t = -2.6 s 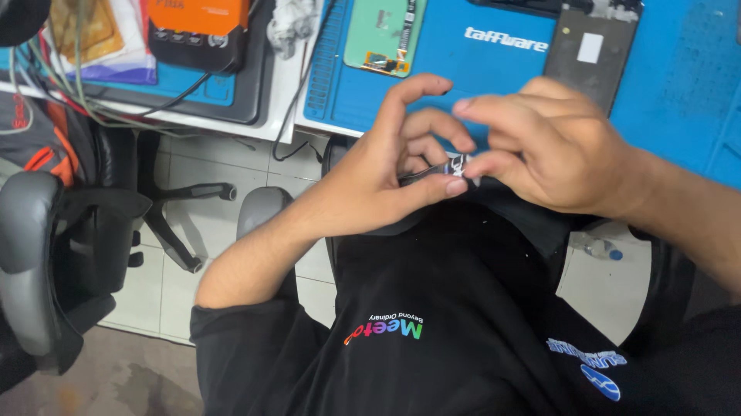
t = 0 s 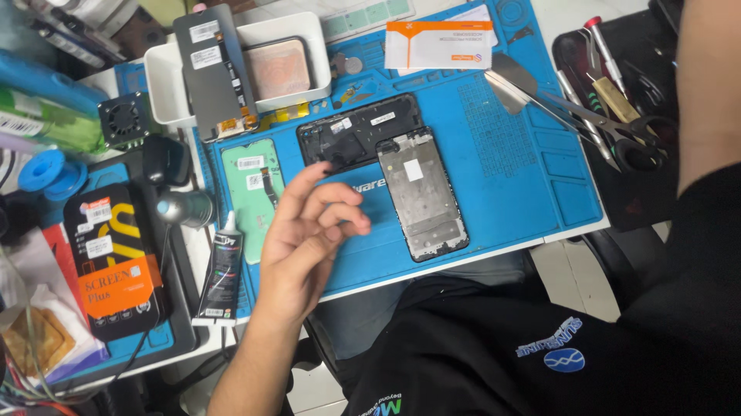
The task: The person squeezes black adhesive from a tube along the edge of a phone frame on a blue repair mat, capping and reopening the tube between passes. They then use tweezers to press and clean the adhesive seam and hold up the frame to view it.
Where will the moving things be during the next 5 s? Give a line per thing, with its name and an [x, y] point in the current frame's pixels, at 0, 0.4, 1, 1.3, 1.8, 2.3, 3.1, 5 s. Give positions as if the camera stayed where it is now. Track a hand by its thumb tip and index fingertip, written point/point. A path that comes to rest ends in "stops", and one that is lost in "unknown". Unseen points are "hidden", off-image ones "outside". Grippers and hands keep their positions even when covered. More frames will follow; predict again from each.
phone frame with metal plate: [421, 195] [421, 195] [421, 195] [421, 195] [421, 195] [421, 195] [421, 195] [469, 180]
crumpled white tissue: hidden [553, 65] [453, 319] [427, 321] [424, 313] [426, 312] [477, 325] hidden
left hand: [337, 236]/[328, 167] [378, 277]/[404, 187] [419, 296]/[424, 287] [412, 295]/[406, 280] [405, 312]/[418, 283] [420, 315]/[429, 296] [464, 327]/[481, 313] [492, 222]/[461, 130]

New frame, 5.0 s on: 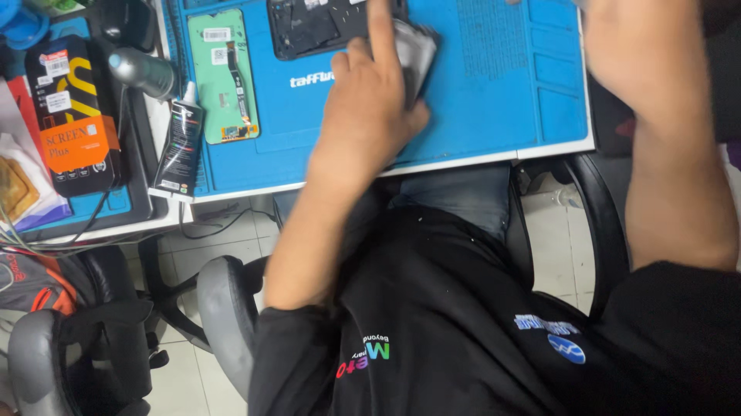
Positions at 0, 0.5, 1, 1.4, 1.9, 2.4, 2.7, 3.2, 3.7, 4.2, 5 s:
phone frame with metal plate: [415, 72] [372, 101] [361, 104] stops
metal tweezers: hidden [515, 95] [421, 152] [437, 91] [325, 45] [331, 43] [350, 41] [333, 90] [321, 129] [307, 119] [299, 128]
left hand: [422, 109]/outside [388, 161]/[380, 65] [364, 194]/[363, 190] [333, 180]/[348, 153] [364, 163]/[363, 130] [381, 175]/[362, 128] [379, 174]/[364, 126] [281, 137]/[281, 136] [207, 118]/[209, 95] [208, 121]/[214, 96] [276, 159]/[266, 136]
right hand: outside/[595, 10] [524, 117]/[531, 101] [449, 191]/[456, 181] [479, 116]/[493, 88] [341, 67]/[340, 55] [344, 65]/[347, 54] [368, 66]/[367, 52] [392, 131]/[390, 100] [365, 156]/[364, 158] [350, 147]/[354, 150] [361, 174]/[373, 152]

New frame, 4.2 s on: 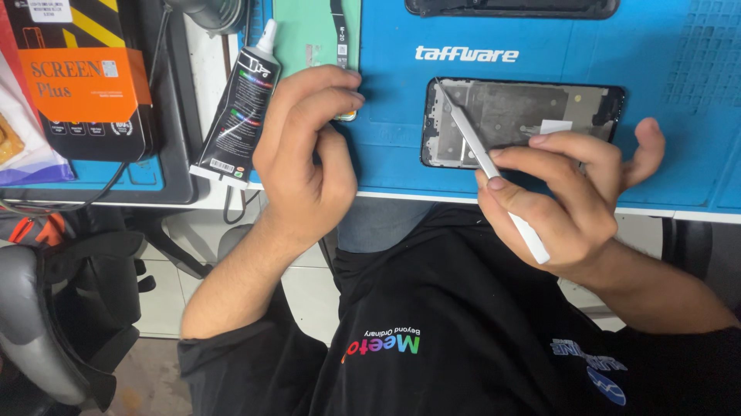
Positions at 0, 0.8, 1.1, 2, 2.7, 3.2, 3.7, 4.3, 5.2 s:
metal tweezers: [492, 172] [544, 239] [621, 157] [645, 96] [711, 109] [603, 300] [618, 226] stops
left hand: [318, 122]/[348, 99] [432, 218]/[428, 186] [370, 143]/[376, 149] [344, 147]/[373, 136] [355, 147]/[372, 149] [502, 285]/[500, 278] [429, 191]/[476, 172] [446, 183]/[495, 154] [449, 178]/[495, 143]
right hand: [484, 177]/[499, 192] [524, 245]/[571, 238] [580, 170]/[641, 151] [602, 105]/[640, 92] [683, 128]/[704, 111] [589, 310]/[629, 304] [599, 220]/[645, 232] stops

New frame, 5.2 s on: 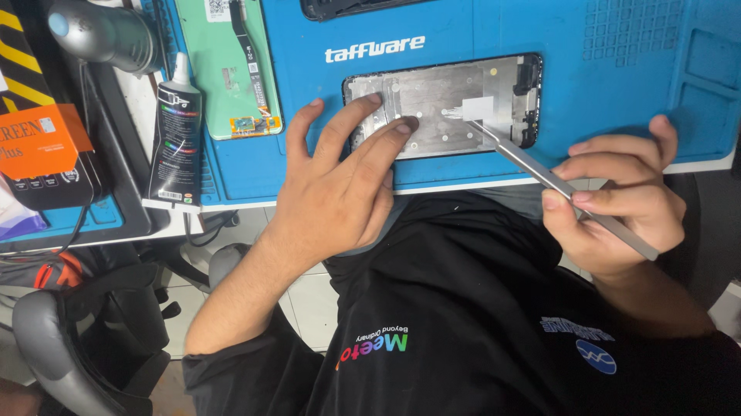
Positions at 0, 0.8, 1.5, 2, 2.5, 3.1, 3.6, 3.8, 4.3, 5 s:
metal tweezers: [563, 188] [549, 190] [611, 166] [621, 21] [607, 27] [590, 45] [596, 42] [598, 41] [616, 32] [675, 26]
left hand: [379, 168]/[401, 127] [378, 171]/[400, 127] [463, 175]/[465, 118] [459, 163]/[461, 122] [473, 155]/[479, 104] [436, 166]/[449, 120] [433, 158]/[444, 114] [433, 155]/[444, 111] [437, 127]/[477, 84] [474, 111]/[504, 86]
right hand: [545, 186]/[589, 190] [532, 188]/[575, 204] [602, 175]/[656, 169] outside [627, 39]/[621, 13] [581, 48]/[607, 25] [582, 49]/[608, 27] [581, 49]/[603, 25] [615, 50]/[613, 32] [683, 29]/[700, 15]

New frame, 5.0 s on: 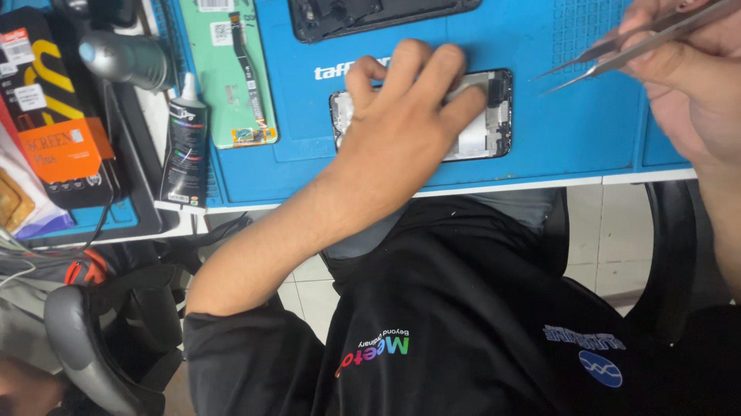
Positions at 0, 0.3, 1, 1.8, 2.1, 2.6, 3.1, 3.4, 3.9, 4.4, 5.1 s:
metal tweezers: [643, 40] [652, 36] [673, 34] [696, 33] stops
left hand: [442, 123]/[468, 100] [430, 130]/[455, 100] [278, 217]/[290, 191] [566, 343]/[621, 347] [527, 244]/[589, 222] [222, 28]/outside [253, 105]/[257, 90] [387, 260]/[382, 237] [409, 302]/[432, 278] [410, 304]/[438, 288] [338, 320]/[383, 294]
right hand: [634, 45]/[644, 33] [641, 42]/[665, 25] [667, 16]/[658, 2] [588, 317]/[575, 286] [617, 310]/[604, 274] [589, 223]/[565, 225] [484, 201]/[480, 213] [438, 225]/[425, 205] [435, 274]/[427, 269] [437, 273]/[435, 255] [556, 289]/[536, 279]

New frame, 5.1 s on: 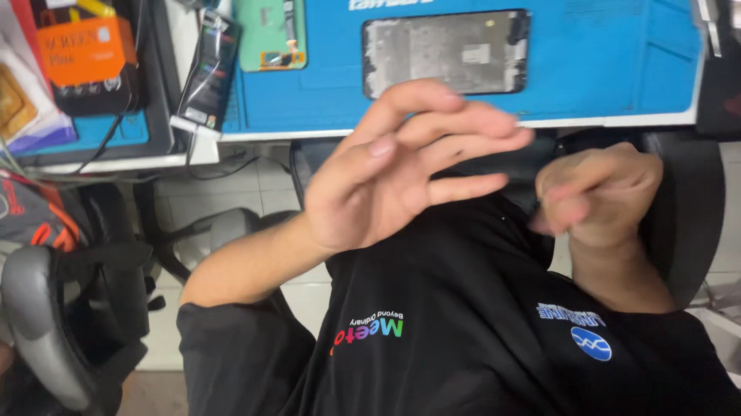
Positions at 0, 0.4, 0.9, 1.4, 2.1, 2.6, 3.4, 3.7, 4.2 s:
phone frame with metal plate: [446, 53] [446, 53] [446, 53] [446, 53] [446, 53] [446, 53] [438, 20] [433, 27] [398, 54]
metal tweezers: [706, 21] [706, 21] [706, 21] [706, 21] [706, 21] [706, 21] outside outside [652, 44]
left hand: [390, 142]/[437, 117] [482, 72]/outside [530, 145]/[582, 3] [648, 244]/[721, 224] [642, 130]/[688, 8] [386, 111]/outside [449, 77]/outside [461, 77]/outside [345, 75]/outside
right hand: [575, 193]/[553, 189] [679, 173]/[669, 74] [657, 80]/[633, 71] outside/[734, 101] outside [522, 118]/outside outside outside [613, 4]/outside

